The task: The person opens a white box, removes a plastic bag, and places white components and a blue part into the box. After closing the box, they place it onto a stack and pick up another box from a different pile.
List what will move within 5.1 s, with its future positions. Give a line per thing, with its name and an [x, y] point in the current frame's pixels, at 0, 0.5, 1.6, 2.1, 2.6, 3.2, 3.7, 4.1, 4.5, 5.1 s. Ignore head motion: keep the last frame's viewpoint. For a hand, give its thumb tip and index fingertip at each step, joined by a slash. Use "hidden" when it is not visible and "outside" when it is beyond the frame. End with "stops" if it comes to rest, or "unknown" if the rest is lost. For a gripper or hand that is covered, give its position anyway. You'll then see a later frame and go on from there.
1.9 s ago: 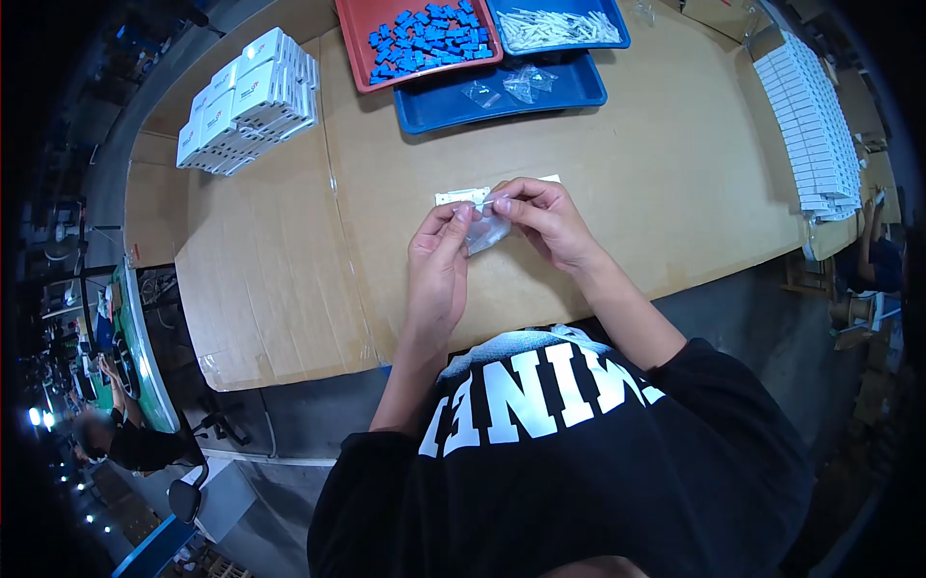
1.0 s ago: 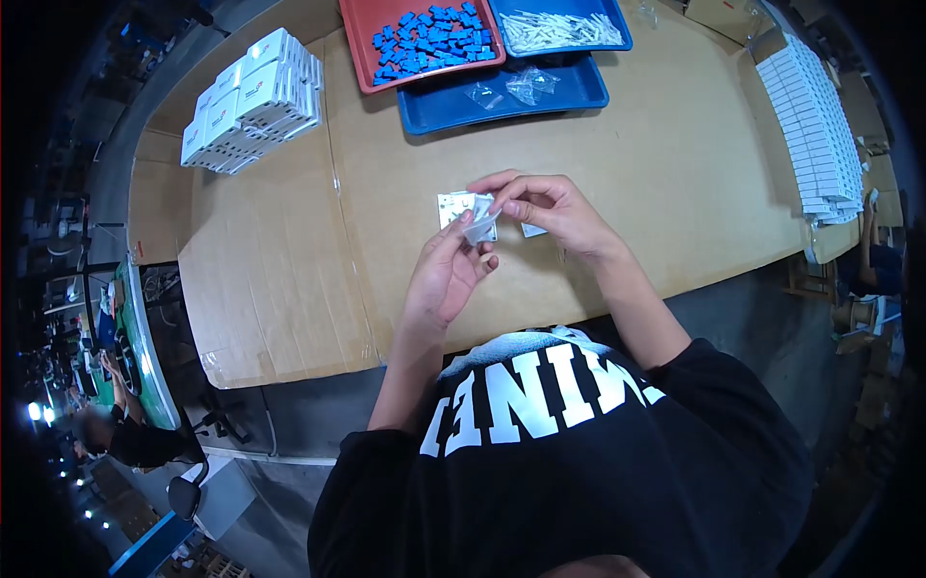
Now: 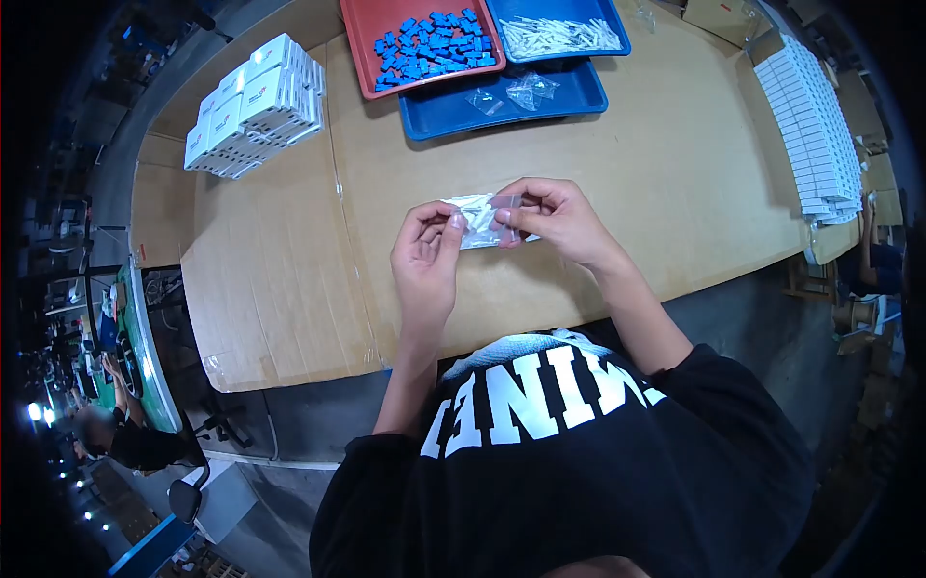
clear plastic bag of white parts: [483, 221] [480, 218] [481, 227] [475, 220] [468, 220] [460, 215] [465, 225] [467, 232] [468, 232] [471, 222]
white plastic box base: [469, 214] [469, 214] [469, 214] [469, 214] [469, 214] [469, 214] [458, 228] [461, 231] [463, 231] [467, 223]
left hand: [459, 222]/[452, 205] [466, 222]/[450, 194] [472, 236]/[473, 218] [458, 224]/[461, 211] [450, 223]/[449, 214] [439, 219]/[436, 209] [448, 236]/[445, 221] [456, 260]/[454, 233] [456, 261]/[453, 234] [464, 254]/[453, 226]
right hand: [503, 215]/[492, 204] [503, 206]/[491, 201] [504, 223]/[491, 210] [498, 212]/[493, 202] [491, 216]/[489, 212] [477, 213]/[479, 209] [482, 229]/[487, 223] [487, 241]/[492, 236] [489, 243]/[493, 239] [499, 203]/[495, 201]

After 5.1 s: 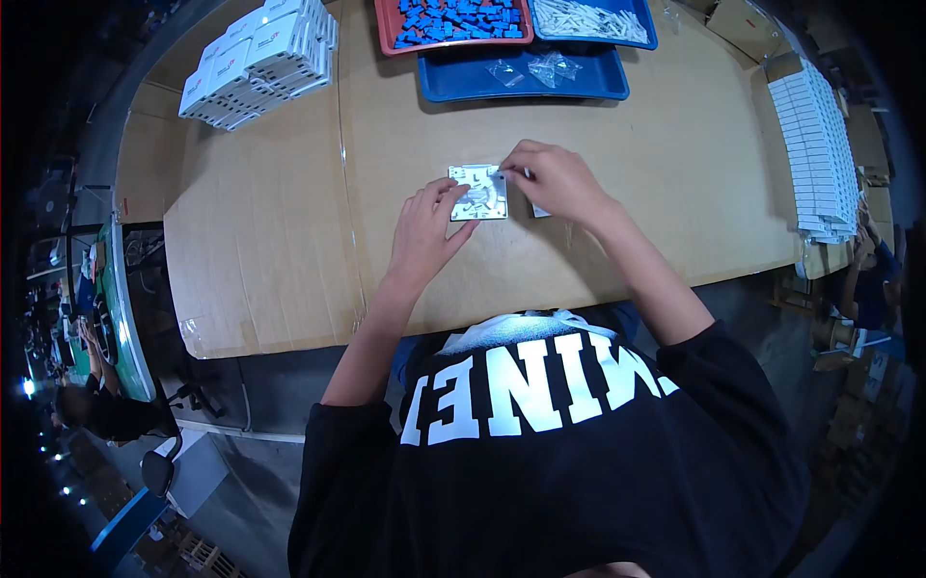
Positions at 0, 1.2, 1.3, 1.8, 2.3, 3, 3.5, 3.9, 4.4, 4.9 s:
clear plastic bag of white parts: [479, 192] [476, 193] [476, 193] [476, 193] [476, 193] [476, 193] [476, 193] [476, 193] [478, 189] [443, 198]
white plastic box base: [477, 192] [474, 195] [474, 195] [474, 195] [474, 195] [474, 195] [474, 195] [472, 191] [480, 187] [451, 203]
white box lid with logo: [540, 211] [540, 211] [540, 211] [540, 211] [540, 211] [540, 211] [540, 211] [540, 211] [552, 186] [539, 202]
small blue connector: hidden hidden outside outside [515, 56] [457, 178] [458, 175] [458, 165] [462, 161] [476, 188]
left hand: [472, 223]/[464, 193] [478, 223]/[449, 168] unknown
right hand: [516, 174]/[511, 172] outside outside outside [524, 62]/[509, 43] [462, 187]/[459, 169] [460, 193]/[459, 174] [481, 178]/[475, 160] [562, 218]/[556, 184] [547, 191]/[537, 185]

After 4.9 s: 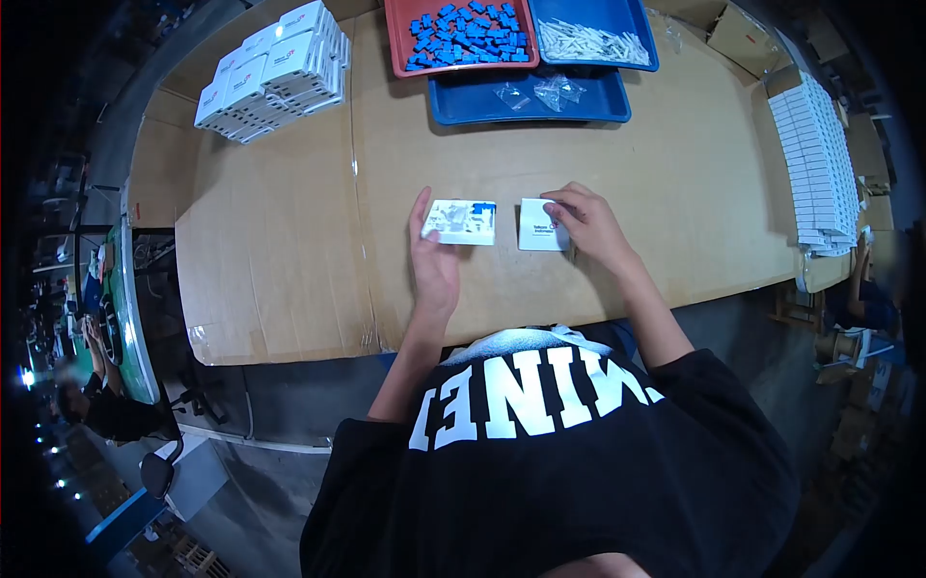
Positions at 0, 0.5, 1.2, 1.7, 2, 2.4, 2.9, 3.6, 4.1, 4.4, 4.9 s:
clear plastic bag of white parts: [451, 218] [457, 232] [506, 235] [512, 257] [510, 257] [520, 250] [525, 243] [523, 235] [516, 238] [517, 243] [514, 248]
white plastic box base: [459, 223] [462, 238] [500, 245] [504, 267] [503, 267] [515, 261] [522, 254] [522, 243] [517, 247] [518, 252] [515, 255]
white box lid with logo: [543, 225] [539, 230] [589, 168] [577, 178] [574, 182] [579, 180] [577, 183] [530, 199] [514, 218] [515, 221] [510, 228]
small blue connector: [483, 210] [488, 249] [530, 265] [521, 292] [522, 291] [544, 287] [554, 273] [556, 253] [548, 258] stops
left hand: [448, 233]/[425, 190] [418, 219]/[473, 196] [479, 220]/[515, 212] [497, 243]/[507, 224] [496, 246]/[505, 223] [481, 227]/[521, 220] [493, 216]/[551, 222] [492, 207]/[545, 207] [493, 215]/[537, 210] [499, 216]/[538, 218] [492, 223]/[533, 222]
right hand: [551, 213]/[542, 206] [542, 261]/[534, 219] [630, 149]/[574, 130] [610, 159]/[560, 145] [605, 161]/[558, 149] [611, 156]/[561, 144] [609, 156]/[552, 149] [541, 206]/[515, 189] [521, 225]/[504, 216] [518, 224]/[508, 227] [514, 233]/[504, 232]

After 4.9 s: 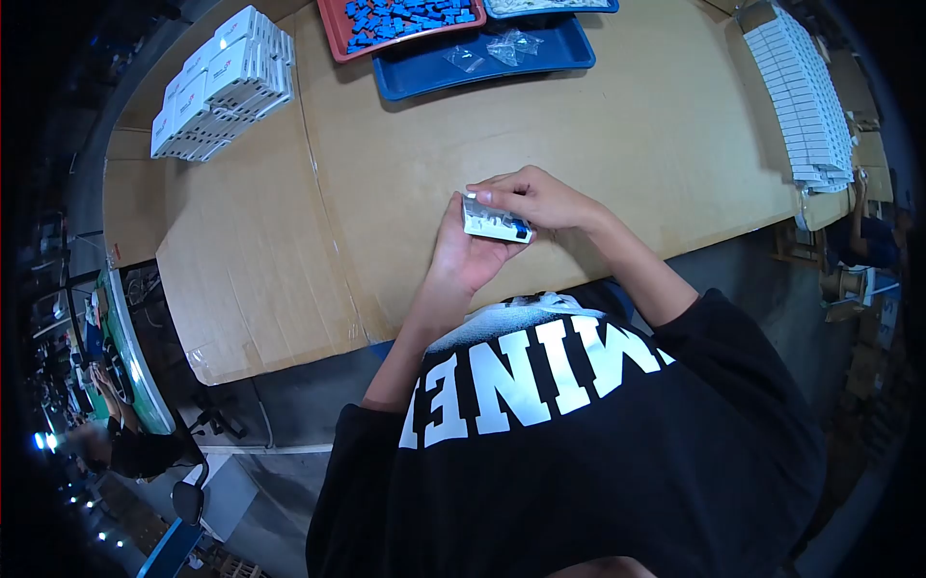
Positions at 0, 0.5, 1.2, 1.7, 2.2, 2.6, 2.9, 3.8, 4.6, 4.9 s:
white plastic box base: [495, 223] [476, 232] [507, 196] [496, 175] [486, 208] [493, 228] [505, 242] [571, 262] [673, 223] [716, 203]
white box lid with logo: [476, 197] [492, 219] [509, 218] [487, 187] [489, 228] [496, 242] [504, 267] [572, 275] [676, 232] [718, 209]
left hand: [459, 193]/[503, 186] [452, 187]/[495, 179] [508, 231]/[502, 190] [472, 192]/[450, 163] [486, 237]/[473, 198] [491, 253]/[479, 214] [450, 264]/[469, 202] [571, 313]/[550, 256] [660, 289]/[651, 232] [703, 260]/[701, 199]
right hand: [481, 200]/[472, 201] [497, 244]/[471, 198] [534, 226]/[515, 191] [505, 208]/[503, 178] [513, 238]/[502, 197] [519, 253]/[512, 218] [533, 256]/[517, 217] [578, 298]/[592, 217] [675, 251]/[684, 181] [718, 215]/[719, 165]

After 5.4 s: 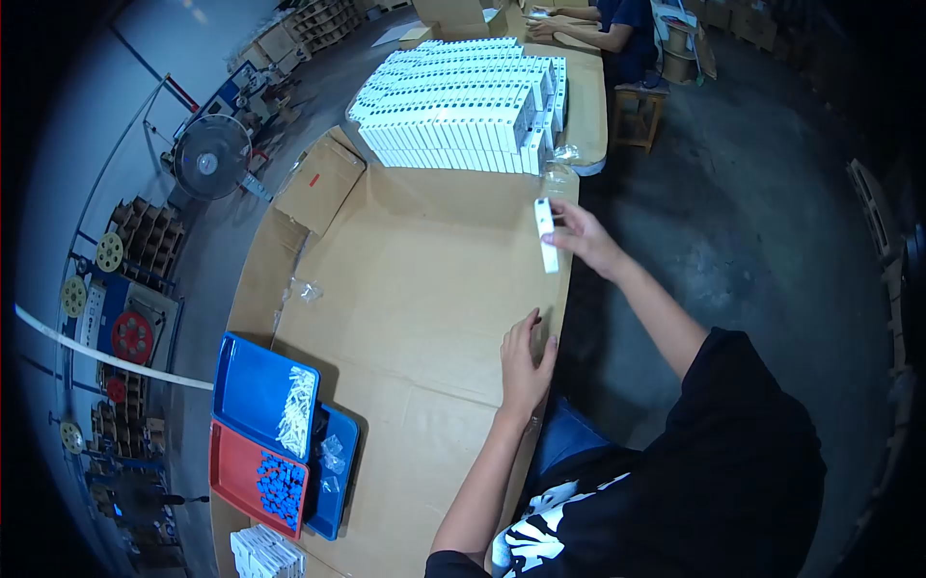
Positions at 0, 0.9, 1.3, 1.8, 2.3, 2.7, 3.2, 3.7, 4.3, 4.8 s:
white plastic box base: [546, 236] [570, 42] [549, 37] [525, 27] [520, 40] hidden hidden hidden hidden hidden
white box lid with logo: [551, 236] [570, 42] [549, 37] [525, 27] [520, 40] hidden hidden hidden hidden hidden
left hand: [552, 339]/[536, 310] [577, 288]/[553, 264] [578, 288]/[554, 265] [550, 292]/[550, 270] [540, 287]/[543, 265] [554, 289]/[552, 267] [579, 289]/[552, 264] [571, 297]/[550, 269] [438, 545]/[441, 544] outside
right hand: [545, 240]/[540, 202] [580, 30]/[575, 40] [546, 31]/[555, 36] [525, 30]/[527, 24] [522, 42]/[526, 36] [514, 41]/[522, 45] [538, 33]/[540, 35] [557, 263]/[552, 260] [490, 433]/[487, 431] [431, 526]/[430, 517]

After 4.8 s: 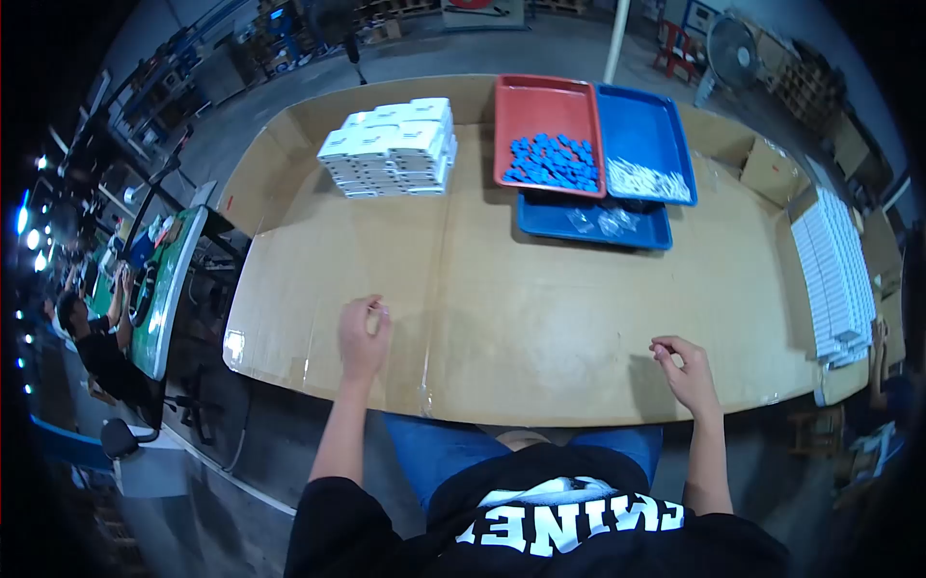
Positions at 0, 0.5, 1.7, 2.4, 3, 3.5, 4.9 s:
closed white box with logo: [391, 113] [391, 113] [395, 112] [387, 114] [382, 110] [355, 98] [588, 378]
left hand: [385, 312]/[378, 300] [322, 295]/[307, 284] [327, 295]/[314, 284] [329, 294]/[315, 288] [327, 294]/[315, 289] [330, 296]/[317, 290] [568, 355]/[595, 354]
right hand: [660, 349]/[657, 345] [424, 139]/[424, 128] [391, 104]/[403, 97] [383, 92]/[397, 89] [380, 115]/[403, 99] [363, 100]/[373, 77] [571, 409]/[586, 357]

